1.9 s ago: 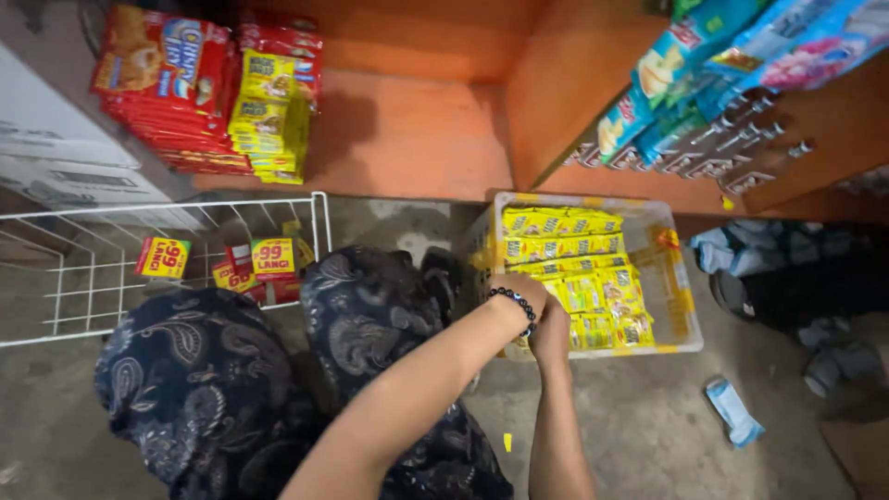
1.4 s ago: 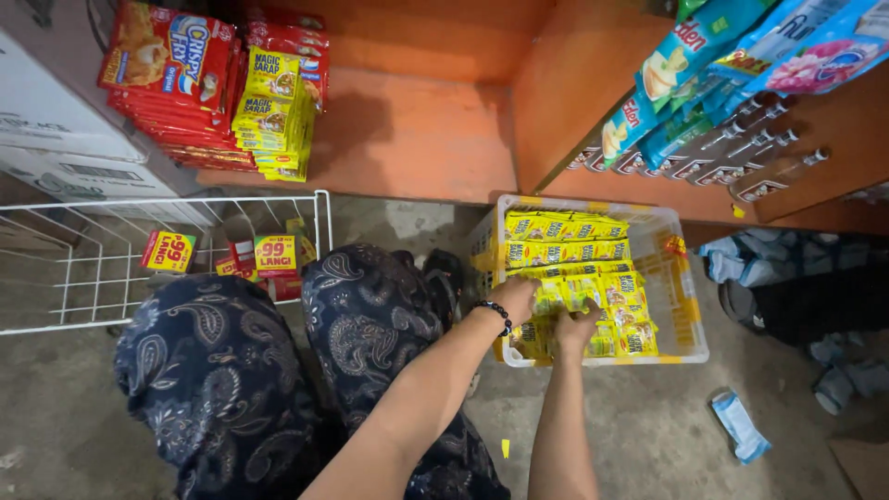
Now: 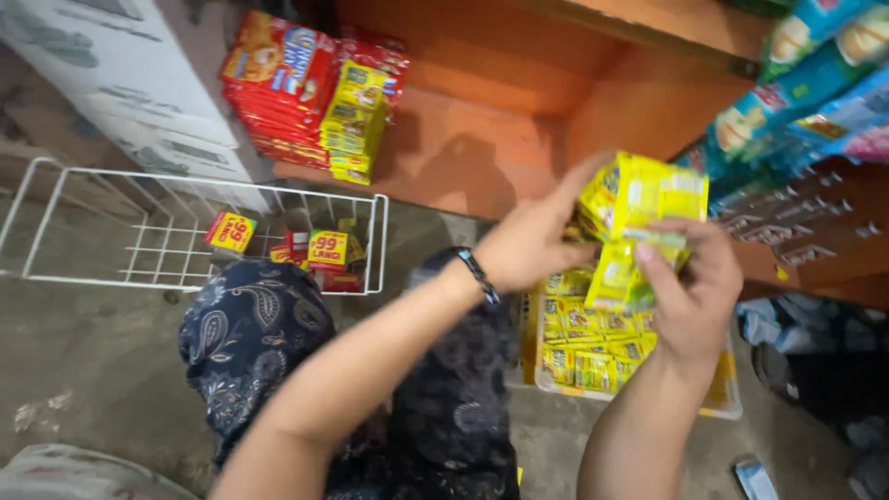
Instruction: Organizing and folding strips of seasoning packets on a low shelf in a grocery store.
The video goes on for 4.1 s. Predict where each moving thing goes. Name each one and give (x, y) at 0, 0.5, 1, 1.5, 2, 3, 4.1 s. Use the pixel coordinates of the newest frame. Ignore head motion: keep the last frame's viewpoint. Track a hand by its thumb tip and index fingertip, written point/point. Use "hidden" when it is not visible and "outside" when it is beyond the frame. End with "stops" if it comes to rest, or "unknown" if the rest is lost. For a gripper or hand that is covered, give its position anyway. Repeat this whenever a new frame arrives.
yellow Magic Sarap seasoning packet strip: (639, 222) (419, 138) (361, 118) (444, 108) (402, 99) (280, 129) (374, 100)
left hand: (592, 252)/(604, 151) (406, 125)/(393, 65) (307, 58)/(307, 44) (376, 94)/(409, 69) (379, 88)/(402, 64) (165, 47)/(173, 28) (325, 65)/(303, 31)
right hand: (644, 250)/(660, 235) (537, 85)/(436, 23) (423, 163)/(407, 139) (477, 88)/(463, 84) (433, 90)/(432, 47) (403, 213)/(385, 194) (463, 115)/(486, 93)

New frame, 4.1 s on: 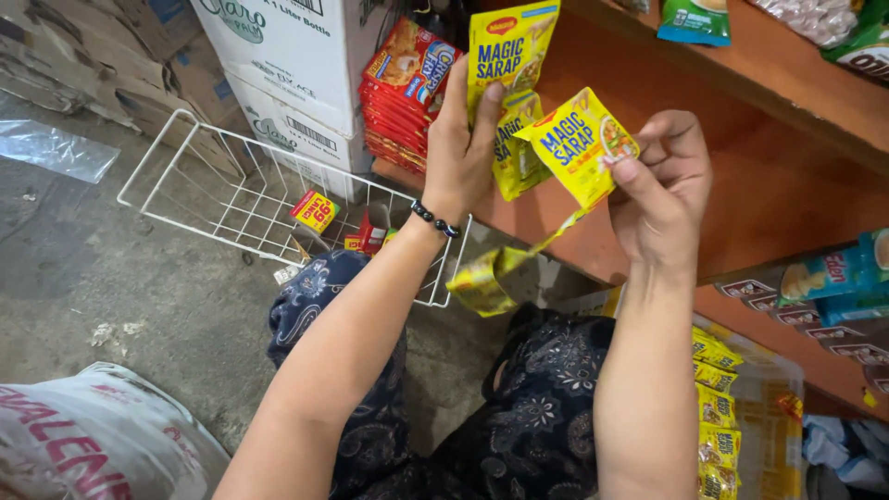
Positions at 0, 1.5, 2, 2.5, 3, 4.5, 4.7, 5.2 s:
yellow Magic Sarap seasoning packet strip: (542, 132) (564, 144) (556, 151) (455, 123) (425, 123) (525, 122) (544, 130) (553, 159)
left hand: (496, 88)/(482, 52) (568, 155)/(544, 118) (571, 159)/(545, 116) (409, 46)/(395, 28) (328, 27)/(320, 10) (507, 94)/(491, 62) (526, 114)/(508, 79) (517, 115)/(529, 93)
right hand: (621, 162)/(650, 146) (600, 112)/(636, 106) (614, 106)/(591, 103) (501, 231)/(483, 209) (533, 248)/(527, 237) (606, 171)/(610, 159) (625, 149)/(622, 129) (598, 135)/(613, 97)

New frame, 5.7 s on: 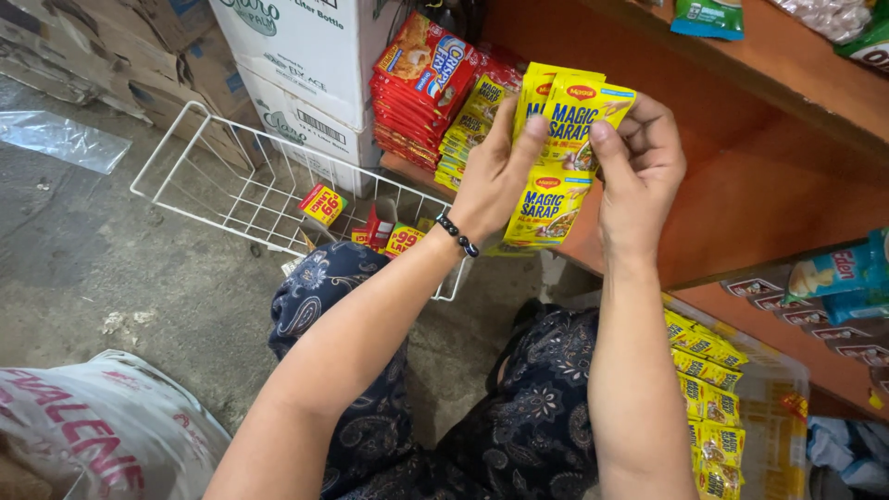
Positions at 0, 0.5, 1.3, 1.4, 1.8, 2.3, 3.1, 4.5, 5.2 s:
yellow Magic Sarap seasoning packet strip: (558, 153) (545, 155) (481, 102) (495, 110) (516, 152) (526, 161) (544, 169) (501, 174) (503, 177)
left hand: (541, 124)/(538, 98) (546, 131)/(522, 102) (461, 74)/(447, 59) (479, 83)/(468, 71) (503, 122)/(503, 126) (519, 135)/(515, 135) (538, 148)/(532, 146) (486, 81)/(483, 82) (487, 92)/(487, 90)
right hand: (600, 124)/(617, 101) (576, 124)/(597, 106) (626, 169)/(592, 103) (589, 159)/(587, 95) (533, 166)/(549, 138) (541, 153)/(524, 153) (558, 147)/(545, 155) (515, 162)/(507, 170) (519, 174)/(524, 172)

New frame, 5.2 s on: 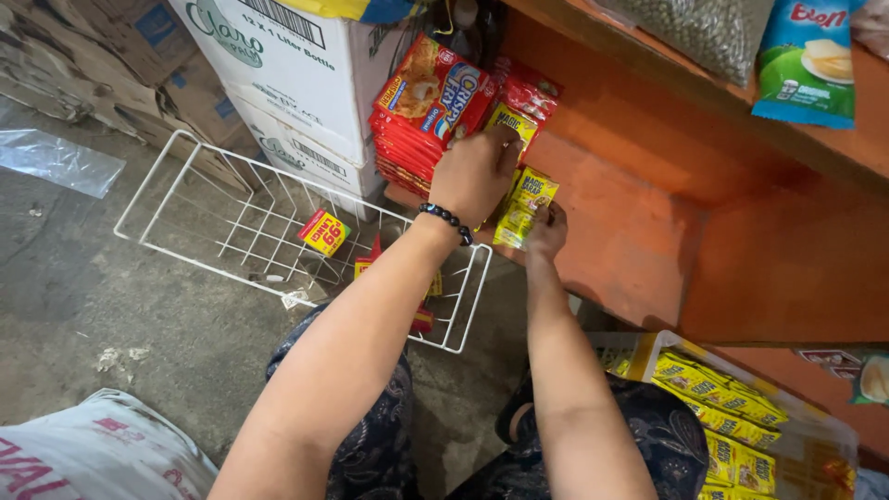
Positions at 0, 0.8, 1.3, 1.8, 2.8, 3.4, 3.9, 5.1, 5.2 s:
yellow Magic Sarap seasoning packet strip: hidden hidden hidden hidden (677, 442) (737, 479) outside (722, 308) (749, 325)
left hand: (516, 146)/(515, 140) (518, 148)/(517, 142) (523, 150)/(522, 146) (571, 210)/(579, 180) (625, 463)/(617, 460) (696, 470)/(695, 465) (832, 492)/(836, 483) (644, 321)/(683, 241) (642, 335)/(658, 280)
right hand: (543, 204)/(548, 200) (526, 207)/(537, 192) (515, 199)/(547, 189) (564, 204)/(561, 200) (648, 472)/(670, 459) outside/(694, 479) outside/(821, 499) (813, 270)/(814, 233) (853, 313)/(850, 262)

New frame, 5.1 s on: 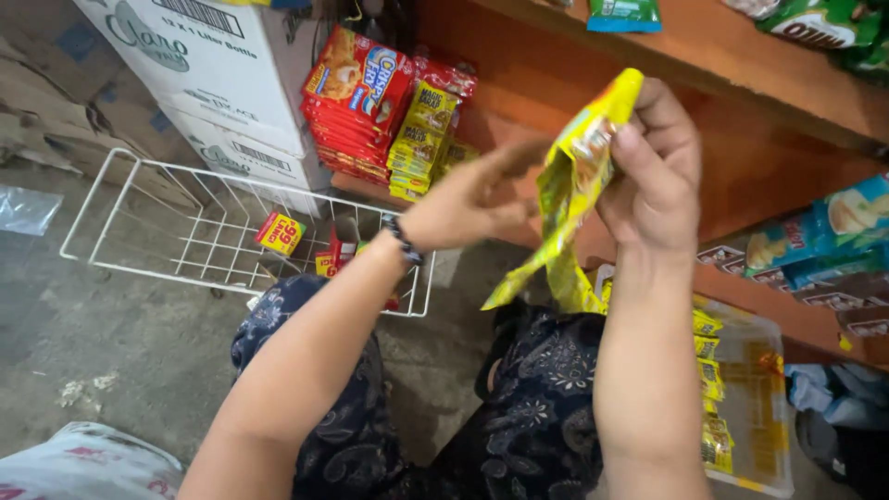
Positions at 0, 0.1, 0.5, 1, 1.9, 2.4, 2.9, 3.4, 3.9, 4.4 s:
yellow Magic Sarap seasoning packet strip: (576, 181) (588, 182) (608, 219) (526, 226) (521, 138) (484, 137) (472, 139) (450, 130) (398, 133) (400, 149)
left hand: (534, 214)/(553, 144) (550, 242)/(559, 197) (556, 276)/(541, 267) (522, 183)/(520, 158) (447, 93)/(441, 84) (418, 85)/(432, 69) (415, 81)/(443, 56) (421, 76)/(427, 62) (304, 48)/(302, 20) (263, 52)/(273, 41)
right hand: (624, 131)/(624, 106) (644, 150)/(642, 117) (696, 213)/(709, 136) (635, 142)/(582, 183) (562, 157)/(549, 131) (535, 151)/(533, 142) (504, 152)/(496, 141) (465, 173)/(470, 135) (467, 240)/(448, 223) (517, 257)/(500, 239)

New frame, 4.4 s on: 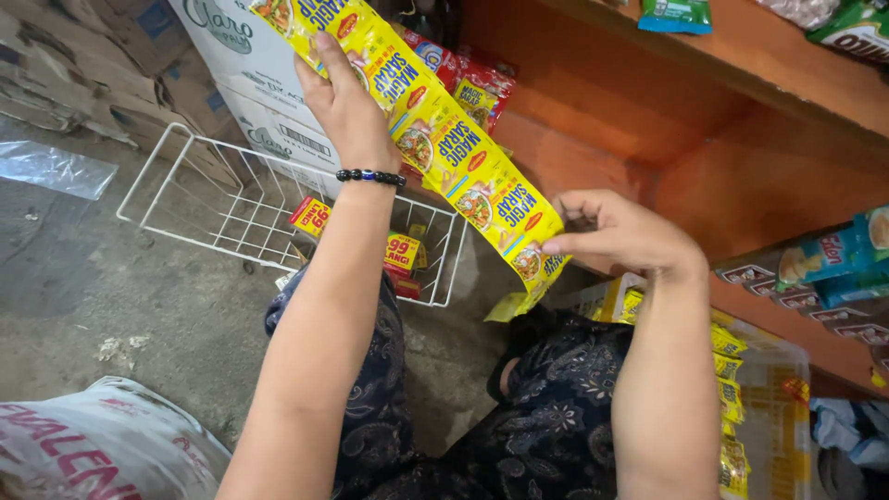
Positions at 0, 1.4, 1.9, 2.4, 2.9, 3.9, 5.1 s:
yellow Magic Sarap seasoning packet strip: (442, 139) (534, 122) (546, 136) (548, 143) (542, 144) (556, 151) (529, 155)
left hand: (320, 36)/(329, 27) (486, 86)/(481, 60) (495, 101)/(493, 74) (508, 116)/(524, 96) (511, 118)/(519, 96) (559, 157)/(538, 114) (522, 114)/(515, 105)
right hand: (548, 253)/(532, 235) (611, 147)/(618, 120) (597, 128)/(610, 95) (582, 115)/(599, 81) (572, 108)/(595, 80) (605, 96)/(592, 102) (541, 119)/(537, 100)

